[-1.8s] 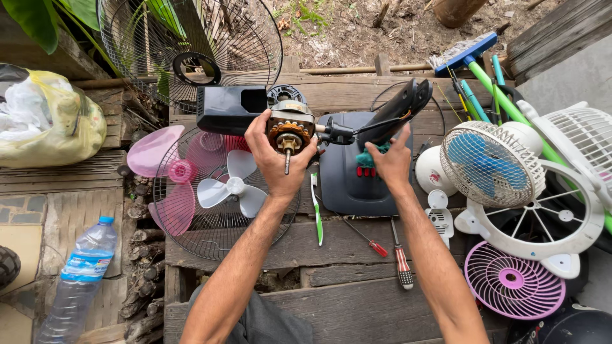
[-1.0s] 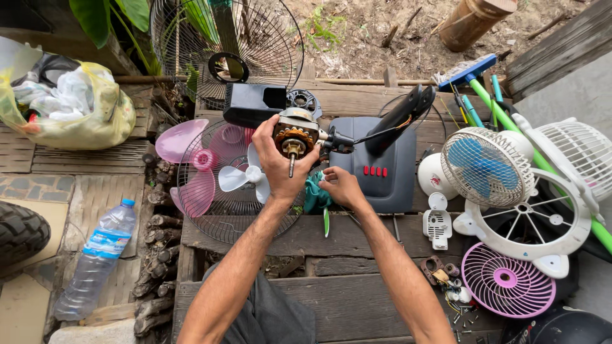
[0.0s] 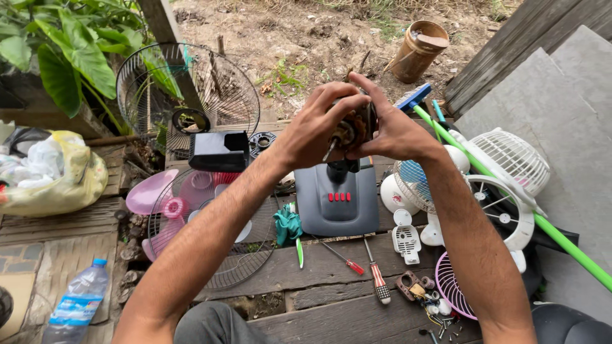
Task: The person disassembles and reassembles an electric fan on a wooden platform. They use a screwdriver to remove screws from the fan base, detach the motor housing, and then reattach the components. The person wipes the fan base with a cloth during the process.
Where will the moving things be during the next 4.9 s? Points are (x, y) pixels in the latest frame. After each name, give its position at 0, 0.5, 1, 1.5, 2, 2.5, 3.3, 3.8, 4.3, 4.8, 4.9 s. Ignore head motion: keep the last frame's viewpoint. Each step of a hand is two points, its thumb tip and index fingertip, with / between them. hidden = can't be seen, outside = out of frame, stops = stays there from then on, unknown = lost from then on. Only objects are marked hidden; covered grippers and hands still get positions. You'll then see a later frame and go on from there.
metal fan motor with copper coils: (352, 124) (397, 82) (416, 57) (404, 51) (394, 49) (387, 46) (378, 55) (374, 62) (376, 73) (381, 73) (384, 72)
left hand: (351, 149)/(363, 99) (375, 108)/(381, 54) (368, 116)/(366, 94) (380, 114)/(368, 91) (378, 115)/(366, 92) (378, 111)/(365, 90) (376, 116)/(365, 87) (372, 120)/(362, 92) (371, 126)/(363, 94) (376, 135)/(368, 100) (377, 136)/(367, 100)
right hand: (349, 159)/(350, 72) (375, 118)/(409, 52) (387, 86)/(443, 38) (377, 82)/(435, 36) (373, 78)/(425, 30) (371, 75)/(418, 26) (364, 80)/(405, 32) (359, 86)/(403, 38) (358, 94)/(406, 48) (363, 93)/(410, 57) (365, 95)/(407, 67)

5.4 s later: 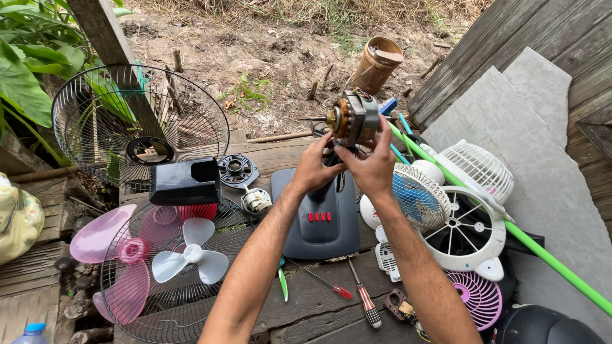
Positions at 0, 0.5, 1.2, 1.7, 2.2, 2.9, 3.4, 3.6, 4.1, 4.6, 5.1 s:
metal fan motor with copper coils: (354, 118) (351, 115) (367, 130) stops
green and white toothbrush: (282, 279) (282, 279) (282, 279) (282, 279) (282, 279) (282, 279) (282, 279) (282, 279) (282, 279) (288, 274) (300, 264)
small metal bolt: hidden hidden hidden hidden hidden hidden (420, 331) (391, 328) (291, 311) (252, 302) (241, 310)
left hand: (347, 167)/(335, 128) (347, 165)/(335, 135) (340, 207)/(334, 190) (392, 280)/(386, 265) (436, 325)/(429, 313) (434, 334)/(429, 323) (426, 336)/(416, 322) (393, 332)/(384, 329) (285, 311)/(288, 320) (244, 307)/(248, 310) (230, 312)/(237, 316)
right hand: (337, 148)/(374, 114) (352, 153)/(375, 122) (391, 208)/(401, 180) (450, 298)/(445, 285) outside/(445, 340) outside/(436, 343) (426, 339)/(425, 329) (396, 341)/(397, 330) (310, 317)/(313, 304) (285, 285)/(292, 269) (309, 275)/(306, 265)

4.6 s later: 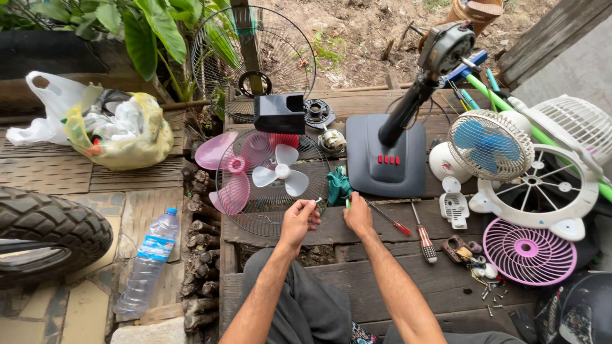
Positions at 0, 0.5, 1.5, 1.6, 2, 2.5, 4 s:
green and white toothbrush: (347, 201) (360, 190) (403, 237) (397, 240) (410, 254) (441, 260) (401, 67)
small metal bolt: (318, 200) (311, 199) (338, 192) (350, 195) (357, 210) (379, 215) (371, 30)
left hand: (312, 201)/(315, 206) (303, 198)/(308, 203) (325, 193)/(340, 210) (337, 196)/(351, 215) (345, 207)/(355, 227) (364, 214)/(375, 235) (362, 31)/(362, 32)
right hand: (344, 209)/(351, 198) (366, 199)/(364, 193) (417, 257)/(418, 238) (414, 265)/(415, 245) (427, 276)/(427, 254) (469, 286)/(468, 266) (407, 102)/(405, 86)

